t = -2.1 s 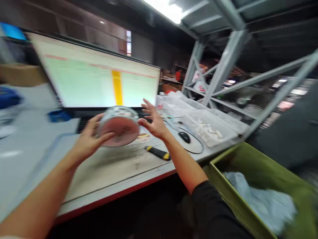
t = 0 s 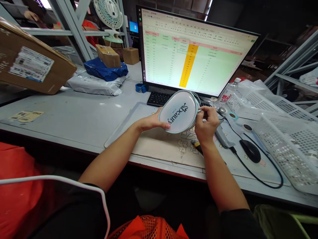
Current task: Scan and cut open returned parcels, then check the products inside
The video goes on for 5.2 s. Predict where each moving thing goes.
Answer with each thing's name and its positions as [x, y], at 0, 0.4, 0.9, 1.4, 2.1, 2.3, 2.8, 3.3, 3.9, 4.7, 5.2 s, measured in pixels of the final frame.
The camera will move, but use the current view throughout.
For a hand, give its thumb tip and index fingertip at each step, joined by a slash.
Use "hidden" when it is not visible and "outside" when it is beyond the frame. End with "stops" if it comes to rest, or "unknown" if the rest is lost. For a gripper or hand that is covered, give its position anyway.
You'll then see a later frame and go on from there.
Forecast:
clear oval zip case with beauty logo: [179, 112] [179, 119] [176, 143] [165, 137] [169, 98] [176, 101] [178, 113] [177, 123] [158, 107] [135, 113] [135, 113]
beige adhesive bra cups: hidden hidden hidden hidden hidden hidden [172, 114] [176, 120] [196, 108] [163, 111] [164, 107]
left hand: [168, 126]/[172, 108] [171, 128]/[176, 122] [164, 103]/[172, 113] [164, 118]/[172, 115] [152, 94]/[153, 88] [167, 114]/[162, 92] [175, 126]/[174, 101] [179, 130]/[177, 106] [160, 109]/[156, 98] [159, 98]/[158, 109] [158, 98]/[158, 102]
right hand: [202, 111]/[197, 111] [198, 119]/[197, 117] [190, 125]/[189, 126] [181, 121]/[181, 125] [182, 114]/[181, 115] [205, 107]/[191, 105] [183, 115]/[188, 109] unknown

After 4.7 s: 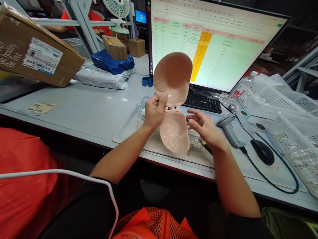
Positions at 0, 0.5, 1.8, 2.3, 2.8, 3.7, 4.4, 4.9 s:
clear oval zip case with beauty logo: [144, 108] [144, 108] [162, 110] [177, 114] [171, 116] [165, 115] [151, 112] [151, 112]
beige adhesive bra cups: [172, 106] [177, 102] [199, 112] [186, 116] [171, 114] [165, 115] [151, 111] [151, 111]
left hand: [169, 92]/[166, 104] [167, 92]/[166, 96] [163, 121]/[160, 99] [178, 124]/[174, 102] [168, 107]/[162, 103] [169, 107]/[163, 104] [250, 125]/[256, 122] [261, 128]/[259, 128]
right hand: [190, 119]/[187, 112] [178, 129]/[177, 129] [207, 109]/[215, 105] [193, 113]/[197, 109] [186, 121]/[185, 114] [257, 112]/[254, 109] [257, 126]/[253, 125] [278, 130]/[268, 129]

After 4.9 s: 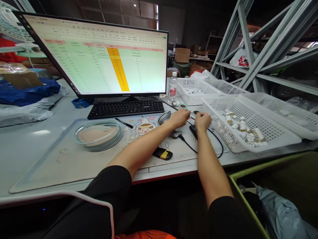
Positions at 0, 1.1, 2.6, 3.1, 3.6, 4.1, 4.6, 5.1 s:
black pen: [124, 123] [118, 122] [126, 144] [126, 144] [124, 145] [126, 144] [127, 143] [107, 141]
small white label: hidden [124, 152] [120, 152] [118, 153] [116, 153] [115, 154] [113, 154] hidden
left hand: [188, 116]/[189, 116] [116, 139]/[118, 139] [120, 149]/[122, 146] [120, 149]/[122, 147] [120, 149]/[122, 147] [120, 149]/[121, 147] [120, 148]/[122, 146] [118, 144]/[125, 141]
right hand: [200, 114]/[197, 115] [124, 124]/[126, 123] [121, 150]/[125, 150] [122, 151]/[124, 151] [121, 151]/[124, 152] [123, 151]/[125, 151] [123, 148]/[126, 148] [113, 128]/[109, 142]

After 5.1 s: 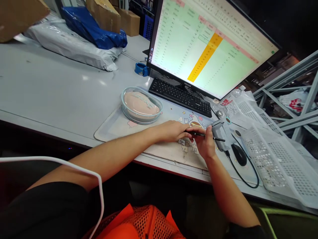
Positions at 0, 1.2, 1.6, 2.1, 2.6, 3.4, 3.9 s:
clear oval zip case with beauty logo: [142, 106] [142, 106] [148, 109] [157, 112] [166, 118] [182, 128] [181, 134]
beige adhesive bra cups: [141, 104] [141, 104] [146, 108] [155, 114] [164, 119] [176, 134] hidden
black pen: [205, 135] [199, 129] stops
small white label: hidden [188, 145] [189, 146] [189, 147] [198, 137] hidden hidden
left hand: [190, 136]/[190, 133] [181, 116]/[180, 106] [144, 120]/[142, 97] [155, 112]/[146, 99] [162, 115]/[154, 104] [183, 124]/[170, 114] [182, 135]/[173, 118]
right hand: [210, 124]/[189, 132] [193, 120]/[195, 119] [183, 144]/[183, 144] [183, 144]/[184, 143] [185, 133]/[188, 134] [178, 124]/[181, 128] [170, 134]/[169, 122]

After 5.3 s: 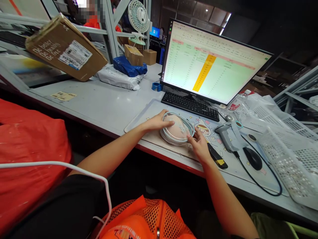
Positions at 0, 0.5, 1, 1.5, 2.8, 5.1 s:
clear oval zip case with beauty logo: [176, 128] [176, 155] [175, 169] [176, 147] [175, 123] hidden
beige adhesive bra cups: [176, 127] [176, 155] [175, 168] [175, 146] [176, 122] hidden
black computer mouse: [252, 158] [252, 158] [252, 158] [252, 158] [252, 158] [253, 137]
left hand: [175, 123]/[171, 114] [171, 149]/[178, 126] [172, 163]/[185, 138] [175, 137]/[178, 122] [169, 115]/[164, 111] unknown
right hand: [187, 134]/[190, 126] [200, 141]/[194, 134] [190, 147]/[188, 149] [200, 148]/[199, 152] [188, 146]/[185, 141] [241, 139]/[243, 135]

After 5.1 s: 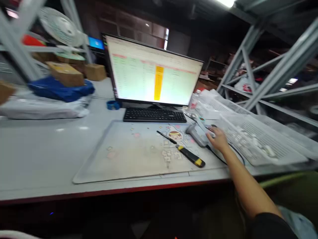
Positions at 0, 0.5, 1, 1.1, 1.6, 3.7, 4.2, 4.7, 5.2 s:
black computer mouse: [214, 128] [215, 141] [215, 143] [215, 143] [217, 145] stops
right hand: [206, 134]/[207, 129] [212, 142]/[213, 135] [214, 144]/[213, 139] stops

